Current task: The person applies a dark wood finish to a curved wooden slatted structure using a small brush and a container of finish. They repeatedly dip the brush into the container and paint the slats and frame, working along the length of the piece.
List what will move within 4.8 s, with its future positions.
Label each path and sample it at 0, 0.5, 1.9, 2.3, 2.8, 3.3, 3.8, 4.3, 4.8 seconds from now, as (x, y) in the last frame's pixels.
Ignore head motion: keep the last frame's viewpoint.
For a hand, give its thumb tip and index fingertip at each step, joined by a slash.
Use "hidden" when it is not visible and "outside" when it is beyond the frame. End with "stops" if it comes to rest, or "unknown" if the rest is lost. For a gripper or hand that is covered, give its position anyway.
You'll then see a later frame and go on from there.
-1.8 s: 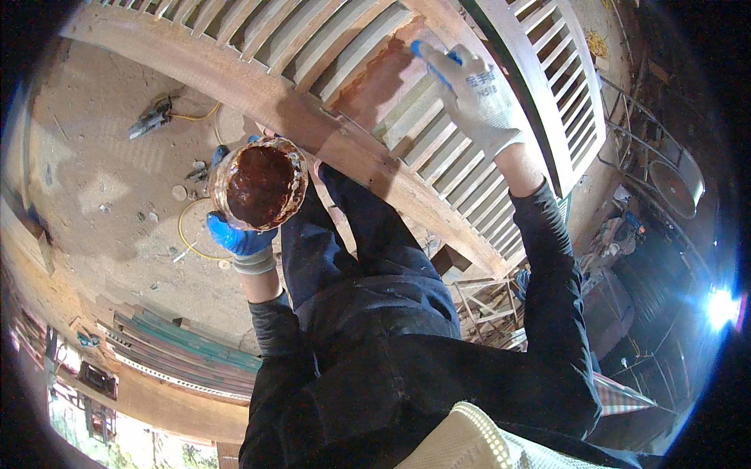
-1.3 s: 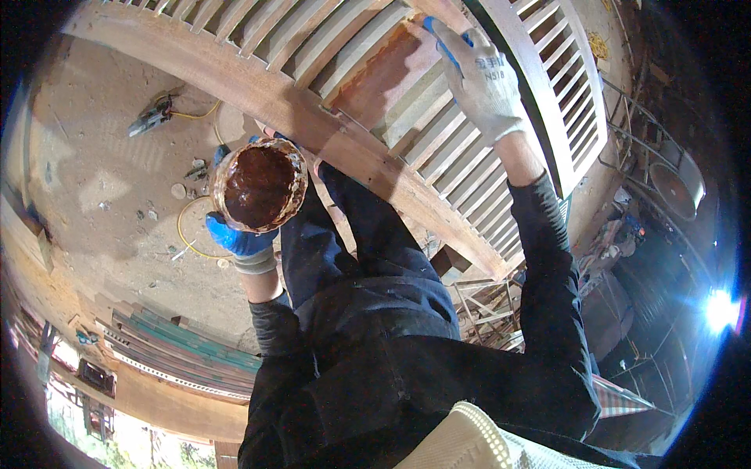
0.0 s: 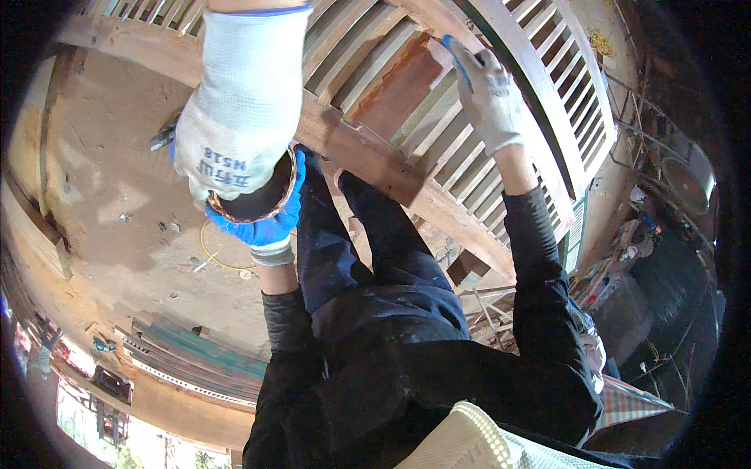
round container of dark brown finish: (261, 197) (204, 132) (208, 3) (210, 2) (201, 3) stops
small flat brush-like applicator: (441, 40) (456, 88) (335, 114) (326, 118) (358, 126) (348, 133) (364, 134) (362, 137) (372, 140)
left hand: (201, 199)/(237, 141) (155, 153)/(206, 88) outside outside outside outside outside stops
right hand: (461, 76)/(450, 45) (469, 109)/(459, 90) (326, 159)/(337, 118) (323, 166)/(331, 127) (342, 173)/(353, 134) (343, 178)/(356, 141) (354, 176)/(369, 140) (357, 182)/(372, 143) (366, 182)/(378, 148)

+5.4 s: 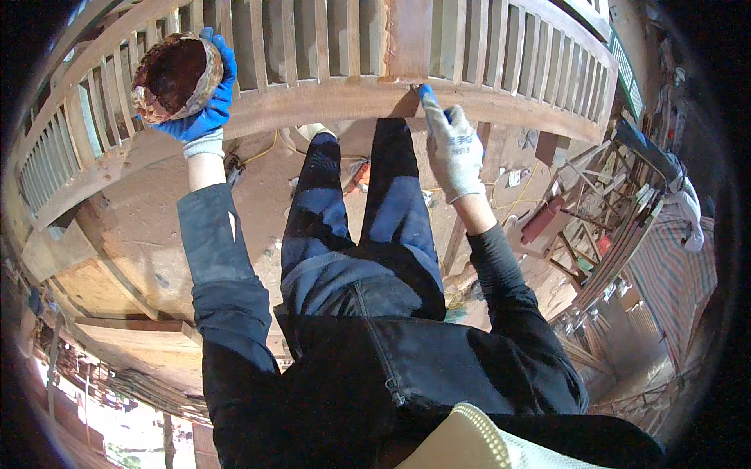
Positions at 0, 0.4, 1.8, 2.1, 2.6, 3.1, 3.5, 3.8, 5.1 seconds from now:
round container of dark brown finish: (177, 77) hidden (173, 81) (170, 86) (174, 89) (175, 90) (177, 93) (176, 91) (188, 79)
small flat brush-like applicator: (417, 88) (417, 90) (405, 84) (412, 88) (400, 78) outside outside outside outside
right hand: (434, 121)/(427, 88) (432, 126)/(424, 90) (422, 131)/(412, 96) (428, 127)/(421, 92) (420, 104)/(415, 73) (416, 19)/outside (419, 6)/outside (426, 8)/outside outside

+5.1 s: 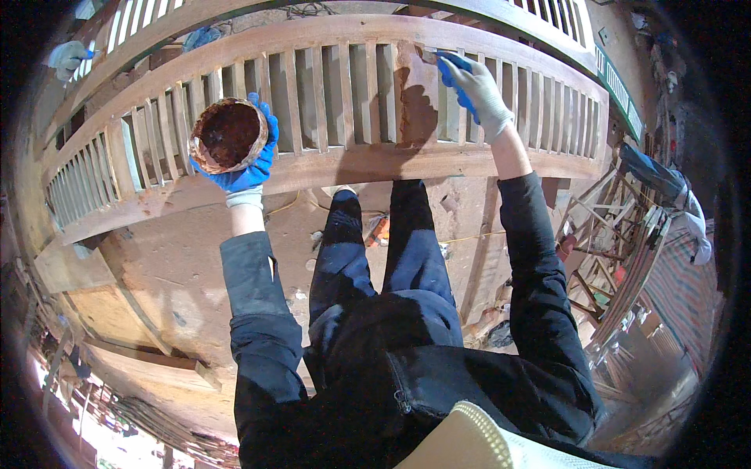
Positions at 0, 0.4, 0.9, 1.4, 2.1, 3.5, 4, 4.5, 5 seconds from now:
round container of dark brown finish: (229, 135) (226, 137) (227, 136) (229, 133) (239, 126) (274, 110) (256, 125) (260, 121) (252, 127)
small flat brush-like applicator: (431, 57) (439, 54) (429, 51) (430, 50) (426, 53) (279, 114) (280, 115) (281, 116) (444, 50)
left hand: (194, 147)/(235, 103) (189, 149)/(235, 103) (194, 146)/(234, 102) (187, 151)/(233, 102) (193, 146)/(237, 98) (212, 138)/(251, 97) (212, 139)/(245, 96) (208, 142)/(244, 94) (201, 150)/(234, 104)
right hand: (441, 63)/(433, 59) (448, 56)/(447, 63) (452, 74)/(440, 48) (448, 83)/(435, 61) (452, 74)/(439, 55) (296, 119)/(294, 106) (270, 125)/(270, 116) (304, 105)/(297, 106) (461, 56)/(451, 55)

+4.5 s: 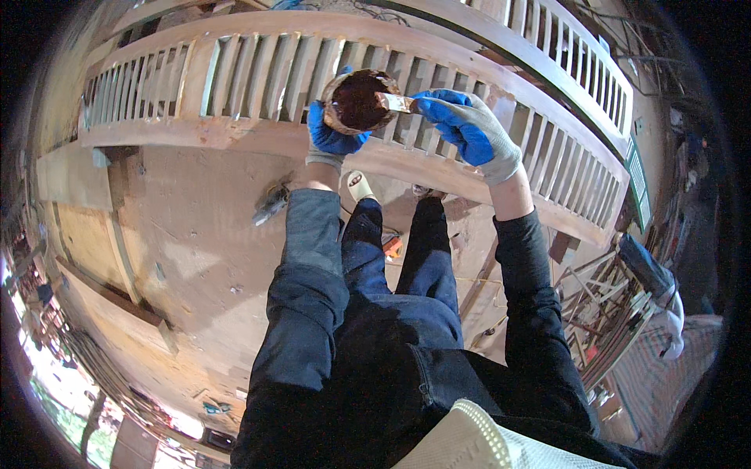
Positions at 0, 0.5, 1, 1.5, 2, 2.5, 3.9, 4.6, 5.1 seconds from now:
round container of dark brown finish: (359, 102) (346, 104) (339, 104) (339, 102) (333, 102) (333, 101) (336, 106) (345, 109) (330, 104)
small flat brush-like applicator: (402, 104) (523, 107) (516, 100) (520, 100) (504, 104) (503, 95) (507, 102) (514, 99) (507, 93)
left hand: (307, 97)/(351, 72) (295, 102)/(335, 78) (292, 102)/(334, 80) (289, 98)/(337, 79) (283, 101)/(337, 76) (283, 101)/(337, 77) (291, 98)/(340, 79) (302, 88)/(343, 71) (308, 89)/(344, 73)
right hand: (430, 104)/(416, 103) (534, 115)/(526, 112) (529, 115)/(528, 103) (526, 127)/(523, 105) (520, 126)/(515, 106) (510, 124)/(507, 104) (520, 122)/(515, 104) (525, 128)/(519, 107) (515, 120)/(512, 100)

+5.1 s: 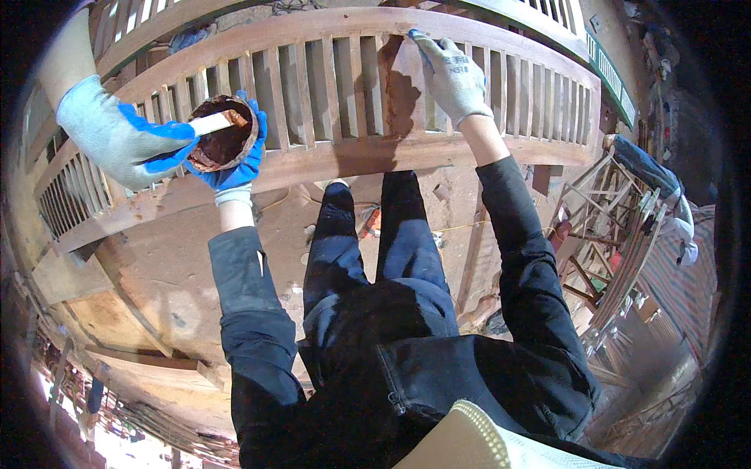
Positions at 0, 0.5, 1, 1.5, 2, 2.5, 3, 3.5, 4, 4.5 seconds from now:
small flat brush-like applicator: (406, 33) (420, 97) (370, 147) (338, 151) (344, 140) (341, 159) (315, 146) (316, 151) (317, 164) (293, 150)
right hand: (428, 60)/(416, 38) (433, 111)/(422, 96) (387, 179)/(379, 151) (361, 183)/(347, 159) (365, 178)/(352, 145) (364, 184)/(352, 155) (341, 179)/(324, 154) (340, 181)/(323, 155) (344, 183)/(323, 158) (320, 181)/(299, 154)

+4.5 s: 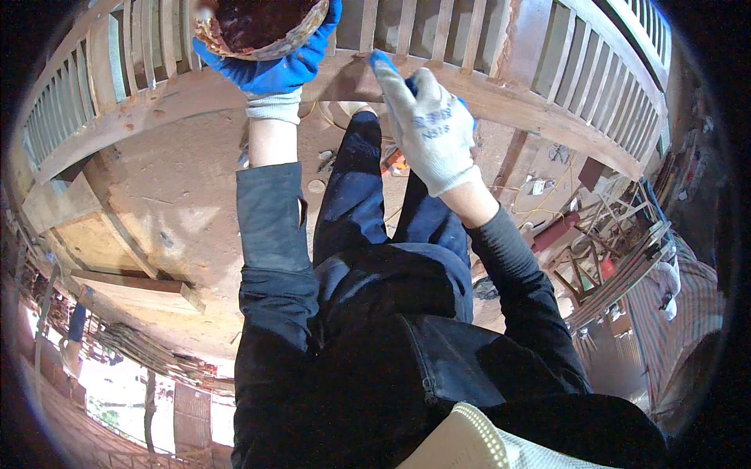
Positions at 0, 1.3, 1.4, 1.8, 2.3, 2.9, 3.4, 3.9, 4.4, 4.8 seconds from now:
round container of dark brown finish: (261, 22) (267, 23) (266, 27) (268, 29) (270, 29) (276, 30) (276, 29) (276, 28) (180, 54) (183, 60)
small flat brush-like applicator: (370, 57) (372, 53) (362, 79) (374, 58) (360, 52) (369, 61) (373, 66) (372, 53) (347, 67) (307, 62)
right hand: (394, 104)/(379, 64) (400, 101)/(381, 64) (397, 110)/(376, 75) (402, 106)/(384, 68) (409, 85)/(380, 63) (419, 96)/(383, 62) (416, 100)/(385, 70) (411, 102)/(387, 64) (386, 104)/(366, 69) (345, 99)/(323, 67)

